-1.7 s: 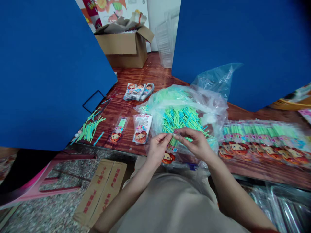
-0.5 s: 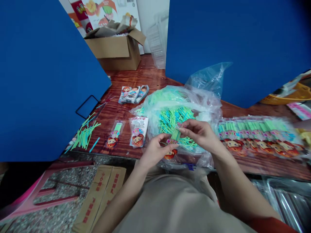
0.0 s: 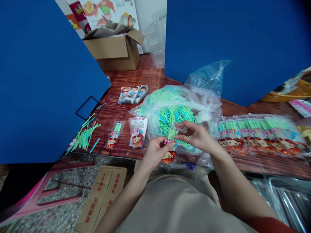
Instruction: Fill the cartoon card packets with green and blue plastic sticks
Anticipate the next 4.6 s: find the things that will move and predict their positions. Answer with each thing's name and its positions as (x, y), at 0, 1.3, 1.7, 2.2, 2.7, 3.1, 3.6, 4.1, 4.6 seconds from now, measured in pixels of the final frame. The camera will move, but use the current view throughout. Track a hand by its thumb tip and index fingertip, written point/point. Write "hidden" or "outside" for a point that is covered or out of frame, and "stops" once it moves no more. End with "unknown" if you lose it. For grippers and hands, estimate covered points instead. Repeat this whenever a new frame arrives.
right hand: (175, 138)/(173, 129) (171, 137)/(175, 121) (173, 134)/(176, 120) (174, 133)/(177, 119) (174, 133)/(177, 120) (173, 133)/(177, 120) (173, 134)/(176, 122) (198, 119)/(199, 116) (184, 119)/(182, 121)

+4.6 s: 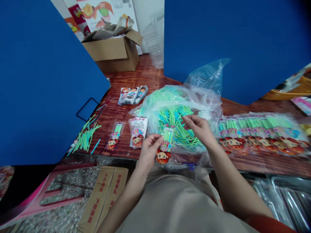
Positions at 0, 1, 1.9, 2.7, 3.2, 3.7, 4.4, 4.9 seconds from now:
cartoon packet with green sticks: (166, 145) (112, 136) stops
clear cartoon card packet: (138, 132) (138, 132) (137, 133) (160, 151) (164, 156) (163, 156) (159, 154) (159, 155)
left hand: (166, 137)/(162, 139) (115, 129)/(112, 133) (130, 125)/(131, 126) (162, 136)/(159, 138) (165, 140)/(165, 144) (166, 141)/(166, 145) (160, 140)/(159, 143) (160, 140)/(159, 143)
right hand: (183, 119)/(181, 121) (156, 134)/(156, 132) (171, 130)/(171, 129) (164, 131)/(165, 133) (167, 137)/(168, 137) (167, 139)/(170, 142) (174, 119)/(177, 123) (172, 124)/(175, 125)

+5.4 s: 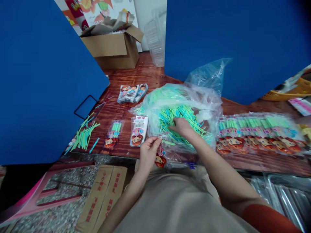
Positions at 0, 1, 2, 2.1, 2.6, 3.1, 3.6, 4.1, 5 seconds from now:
clear cartoon card packet: (160, 154) (161, 154) (166, 156) (167, 156) (168, 154) (169, 151) (167, 152) (199, 152) (168, 145)
bunch of green plastic sticks: hidden (181, 131) (181, 124) (180, 123) (178, 128) (172, 141) (168, 147) (202, 136) (170, 136)
left hand: (161, 139)/(161, 142) (161, 139)/(161, 141) (169, 140)/(168, 142) (170, 140)/(169, 142) (170, 140)/(169, 139) (171, 139)/(169, 138) (168, 137)/(166, 137) (138, 125)/(145, 122) (173, 140)/(168, 140)
right hand: (171, 127)/(174, 126) (174, 131)/(176, 132) (176, 125)/(175, 128) (175, 124)/(175, 128) (175, 126)/(172, 129) (175, 133)/(168, 126) (170, 141)/(168, 137) (200, 122)/(195, 124) (172, 135)/(171, 131)

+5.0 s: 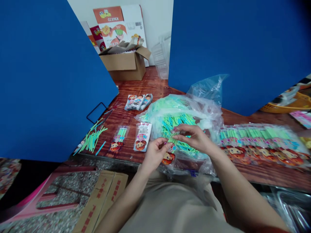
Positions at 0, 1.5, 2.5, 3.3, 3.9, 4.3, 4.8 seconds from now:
clear cartoon card packet: (170, 148) (166, 149) (117, 141) (118, 139) (128, 137) (131, 140) (130, 145)
clear cartoon card packet: (142, 137) (142, 137) (142, 137) (142, 138) (139, 142) hidden hidden
bunch of green plastic sticks: (172, 140) (167, 140) (120, 134) (120, 134) (128, 130) (130, 132) (130, 137)
left hand: (174, 144)/(170, 144) (172, 148)/(169, 145) (122, 138)/(117, 135) (122, 136)/(116, 135) (134, 138)/(128, 134) (138, 138)/(134, 134) (138, 139)/(136, 137)
right hand: (174, 139)/(173, 135) (176, 128)/(175, 124) (146, 131)/(147, 124) (148, 127)/(149, 127) (137, 128)/(137, 123) (137, 134)/(141, 119) (137, 136)/(141, 121)

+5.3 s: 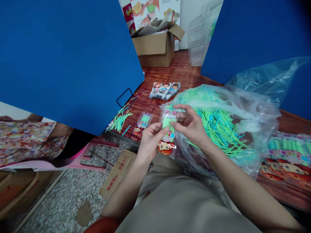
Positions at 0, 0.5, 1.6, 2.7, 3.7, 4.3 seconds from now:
clear cartoon card packet: (168, 133) (169, 133) (141, 126) stops
clear cartoon card packet: hidden hidden (164, 127) (173, 125) (191, 154) (190, 151)
bunch of green plastic sticks: (169, 125) (170, 125) (143, 120) stops
left hand: (171, 129)/(166, 127) (171, 127)/(167, 126) (143, 118)/(140, 121) (178, 118)/(176, 121) (200, 140)/(195, 142) (198, 138)/(194, 140)
right hand: (170, 124)/(174, 109) (170, 123)/(174, 109) (170, 115)/(170, 111) (179, 113)/(178, 115) (218, 131)/(211, 134) (224, 131)/(225, 131)

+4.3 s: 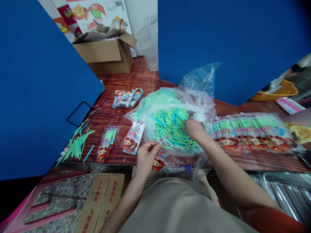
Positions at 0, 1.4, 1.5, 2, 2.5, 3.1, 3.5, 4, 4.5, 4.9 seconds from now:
clear cartoon card packet: (158, 159) (162, 157) (163, 158) (164, 160) (163, 159) stops
bunch of blue and green plastic sticks: hidden (181, 123) (178, 125) (175, 129) (174, 130) (171, 135) (168, 143) (166, 149) stops
left hand: (162, 144)/(160, 147) (165, 144)/(164, 146) (166, 144)/(164, 146) stops
right hand: (185, 128)/(185, 127) (178, 123)/(176, 125) (175, 126)/(174, 127) (173, 128)/(170, 130) (171, 129)/(169, 137) (176, 126)/(166, 130) (173, 131)/(165, 132) (169, 140)/(165, 141) (169, 144)/(169, 142) (169, 145)/(170, 147)

